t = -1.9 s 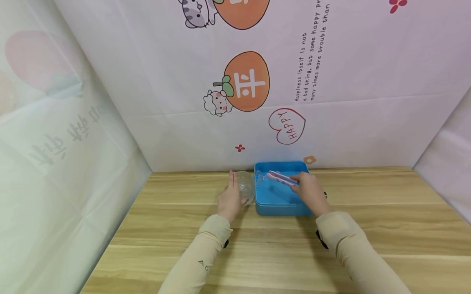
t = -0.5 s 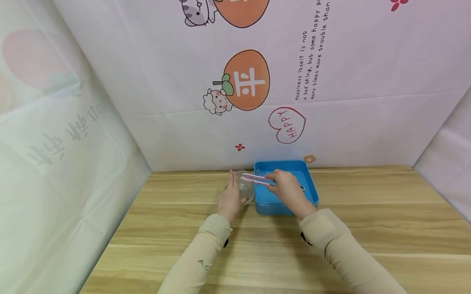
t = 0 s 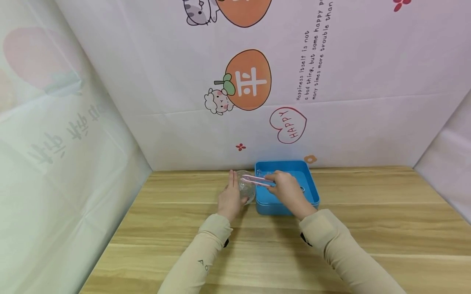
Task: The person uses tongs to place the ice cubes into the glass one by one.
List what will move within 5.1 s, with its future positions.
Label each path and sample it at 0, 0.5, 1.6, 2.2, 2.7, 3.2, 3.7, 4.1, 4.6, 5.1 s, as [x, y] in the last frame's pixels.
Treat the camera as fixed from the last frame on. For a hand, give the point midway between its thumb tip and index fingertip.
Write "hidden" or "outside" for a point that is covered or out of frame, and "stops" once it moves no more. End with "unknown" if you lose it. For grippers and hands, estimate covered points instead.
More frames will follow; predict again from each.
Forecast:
pink tongs: [259, 180] [260, 178] [286, 179] [286, 179] [284, 180] stops
right hand: [269, 184] [271, 182] [297, 183] [297, 185] [294, 185] [292, 182] stops

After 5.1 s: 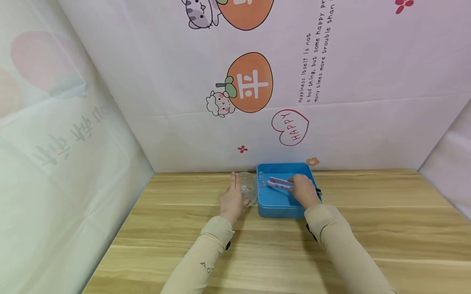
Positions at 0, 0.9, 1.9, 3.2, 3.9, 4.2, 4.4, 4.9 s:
pink tongs: [283, 183] [289, 177] [270, 175] [267, 179] [278, 188] [276, 193] stops
clear ice cube: [270, 181] [276, 174] [255, 172] hidden hidden hidden hidden hidden
right hand: [293, 185] [300, 181] [283, 179] [278, 182] [290, 190] [286, 194] stops

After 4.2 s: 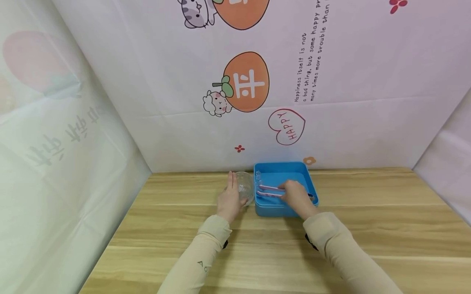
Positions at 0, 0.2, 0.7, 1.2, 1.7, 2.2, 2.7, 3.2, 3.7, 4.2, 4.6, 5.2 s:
pink tongs: [273, 192] [272, 192] [271, 191] [273, 191] [279, 185] [282, 178] [277, 173] [268, 174] [263, 180] [263, 182] [262, 182] [267, 177]
clear ice cube: [261, 190] [261, 190] [260, 189] [260, 188] [266, 182] [268, 173] [263, 168] [252, 170] [247, 175] [246, 177] hidden hidden
right hand: [283, 193] [282, 194] [282, 193] [283, 193] [291, 188] [293, 181] [290, 177] [280, 178] [275, 184] [274, 186] [273, 187] [279, 183]

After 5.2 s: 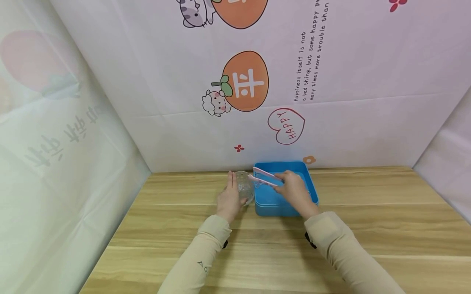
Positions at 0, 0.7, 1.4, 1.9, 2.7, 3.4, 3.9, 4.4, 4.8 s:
pink tongs: [266, 177] [275, 182] [273, 190] [270, 188] [270, 187] [280, 183] [283, 176] [278, 171] [267, 174]
clear ice cube: hidden hidden [259, 186] [259, 186] [258, 184] [268, 179] [270, 171] [263, 167] [252, 170]
right hand: [278, 182] [286, 186] [283, 192] [281, 190] [281, 189] [291, 185] [294, 180] [290, 176] [280, 178]

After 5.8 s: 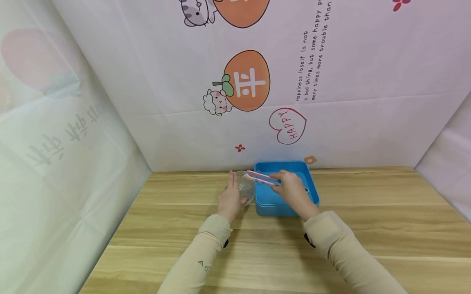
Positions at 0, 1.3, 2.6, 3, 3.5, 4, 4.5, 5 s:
pink tongs: [263, 178] [264, 179] [274, 184] stops
right hand: [274, 182] [276, 183] [286, 187] stops

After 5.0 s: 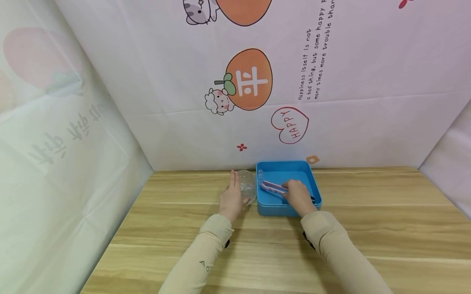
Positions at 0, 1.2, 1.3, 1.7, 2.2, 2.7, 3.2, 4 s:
pink tongs: [275, 188] [283, 176] [283, 174] [278, 171] [271, 171] [267, 179] [266, 180] [270, 177]
clear ice cube: [263, 184] [269, 171] [269, 169] [263, 165] [255, 166] [251, 175] [249, 176] hidden
right hand: [287, 190] [294, 180] [295, 179] [291, 175] [283, 176] [279, 183] [277, 184] [282, 183]

